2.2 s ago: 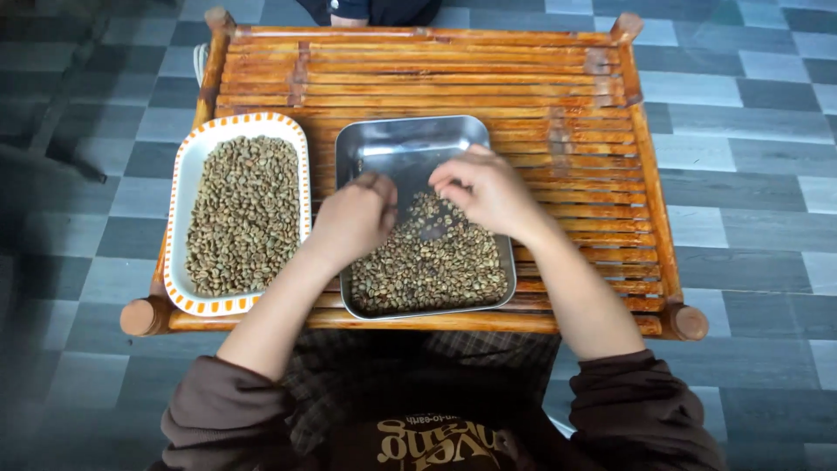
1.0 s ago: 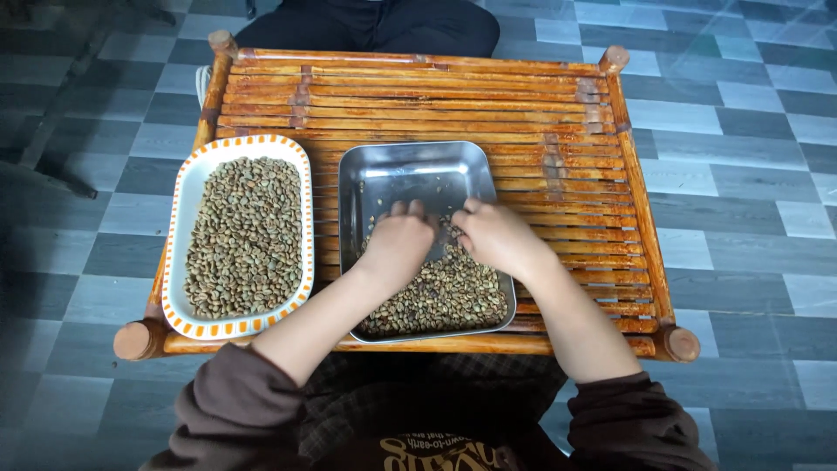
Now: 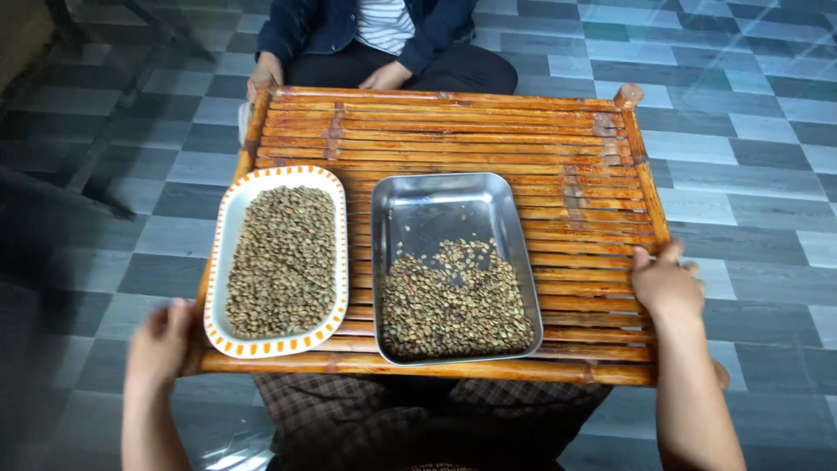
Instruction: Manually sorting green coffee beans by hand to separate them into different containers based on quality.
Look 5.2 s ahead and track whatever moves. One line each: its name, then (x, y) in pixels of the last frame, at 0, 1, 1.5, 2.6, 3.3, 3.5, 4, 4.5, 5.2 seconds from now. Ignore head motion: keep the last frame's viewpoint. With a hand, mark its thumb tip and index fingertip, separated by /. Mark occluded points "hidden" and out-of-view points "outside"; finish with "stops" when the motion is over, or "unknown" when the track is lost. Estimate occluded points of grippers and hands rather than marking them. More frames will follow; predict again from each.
left hand: (175, 303)/(178, 309) (138, 349)/(188, 332) (116, 337)/(122, 335) (423, 300)/(426, 294) (417, 298)/(420, 294) (442, 325)/(450, 312) (428, 298)/(437, 294) (441, 293)/(445, 296) (292, 261)/(287, 257)
right hand: (645, 248)/(681, 245) (666, 265)/(676, 285) (626, 254)/(642, 247) (449, 280)/(452, 280) (452, 287)/(448, 290) (467, 266)/(468, 271) (473, 278)/(468, 284) (468, 284)/(465, 286) (467, 288)/(461, 295)

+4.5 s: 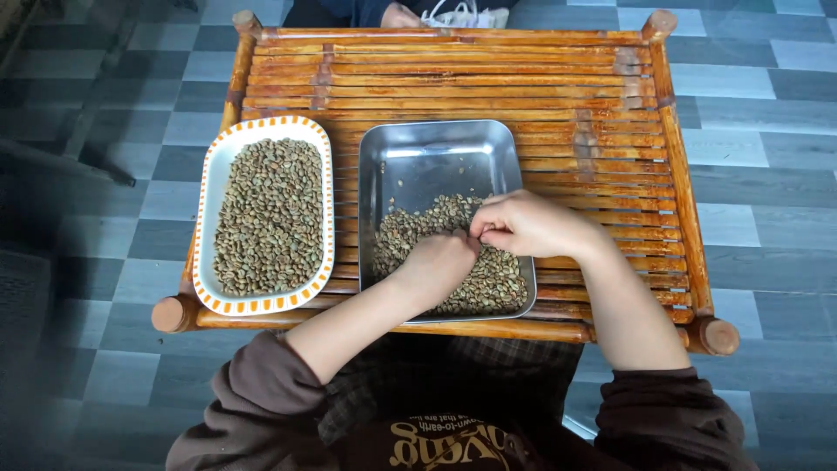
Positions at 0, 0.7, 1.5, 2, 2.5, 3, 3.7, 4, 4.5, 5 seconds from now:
left hand: (457, 248)/(461, 252) (299, 217)/(294, 212) (451, 237)/(447, 231) (368, 220)/(370, 214) (379, 239)/(381, 222) (418, 264)/(416, 262) (342, 225)/(346, 229) (303, 219)/(301, 208) (430, 270)/(423, 261) (422, 265)/(430, 256)
right hand: (485, 239)/(483, 241) (485, 244)/(478, 250) (469, 232)/(436, 202) (467, 246)/(431, 232) (466, 231)/(446, 234) (474, 235)/(458, 236) (457, 248)/(450, 248) (454, 258)/(446, 255) (460, 250)/(453, 245) (463, 270)/(451, 276)

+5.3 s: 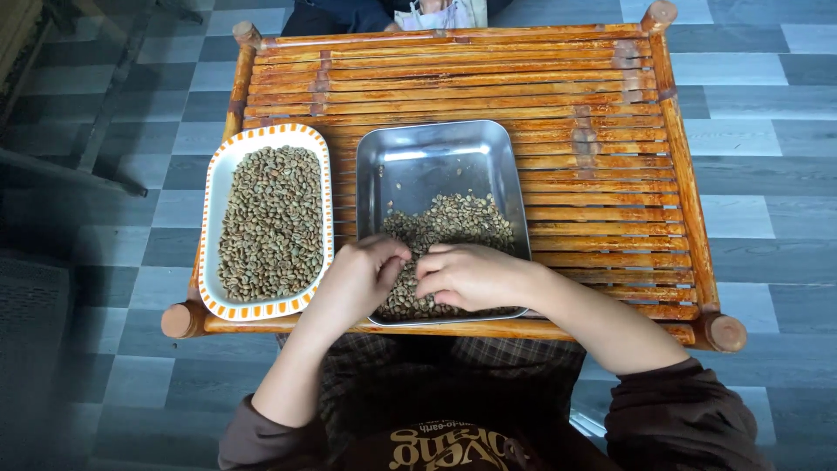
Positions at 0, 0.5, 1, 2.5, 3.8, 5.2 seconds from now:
left hand: (394, 263)/(407, 267) (338, 229)/(339, 222) (360, 229)/(364, 223) (445, 245)/(439, 242) (442, 232)/(435, 223) (313, 225)/(315, 223)
right hand: (438, 295)/(419, 295) (403, 307)/(370, 303) (455, 211)/(449, 215) (473, 204)/(467, 219) (469, 219)/(468, 225) (481, 228)/(478, 226)

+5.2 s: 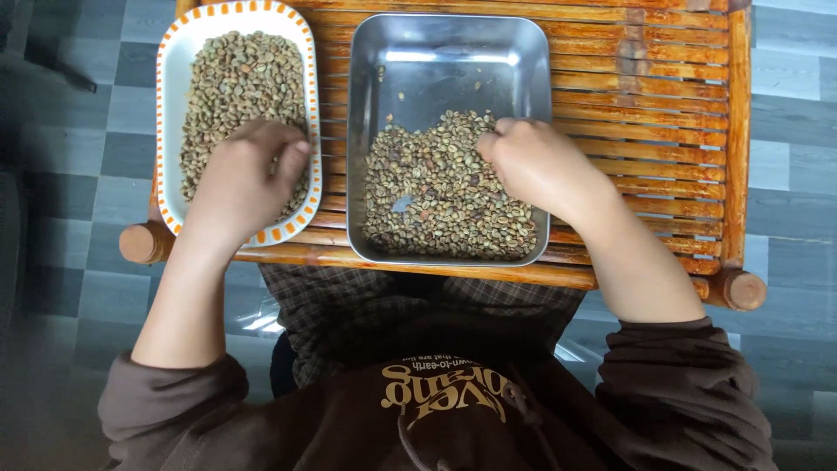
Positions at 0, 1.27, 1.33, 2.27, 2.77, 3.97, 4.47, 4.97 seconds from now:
left hand: (299, 147)/(301, 145) (433, 134)/(462, 151) (423, 129)/(455, 148) (435, 204)/(442, 188) (426, 192)/(425, 190) (393, 189)/(417, 186) (352, 176)/(391, 151) (354, 182)/(391, 157)
right hand: (500, 164)/(497, 161) (464, 143)/(439, 134) (462, 146)/(436, 133) unknown

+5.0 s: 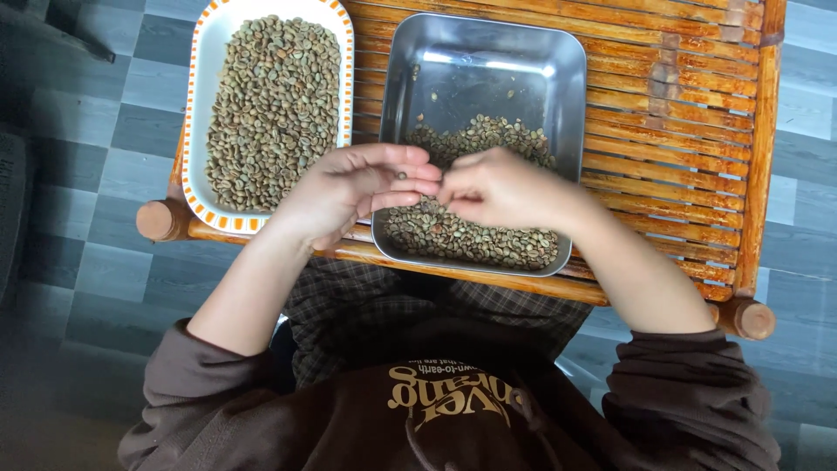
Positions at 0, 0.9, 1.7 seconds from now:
left hand: (384, 178)/(424, 157) (205, 90)/(201, 70) (414, 156)/(421, 139)
right hand: (456, 200)/(447, 206) (380, 101)/(364, 95) (535, 152)/(523, 148)

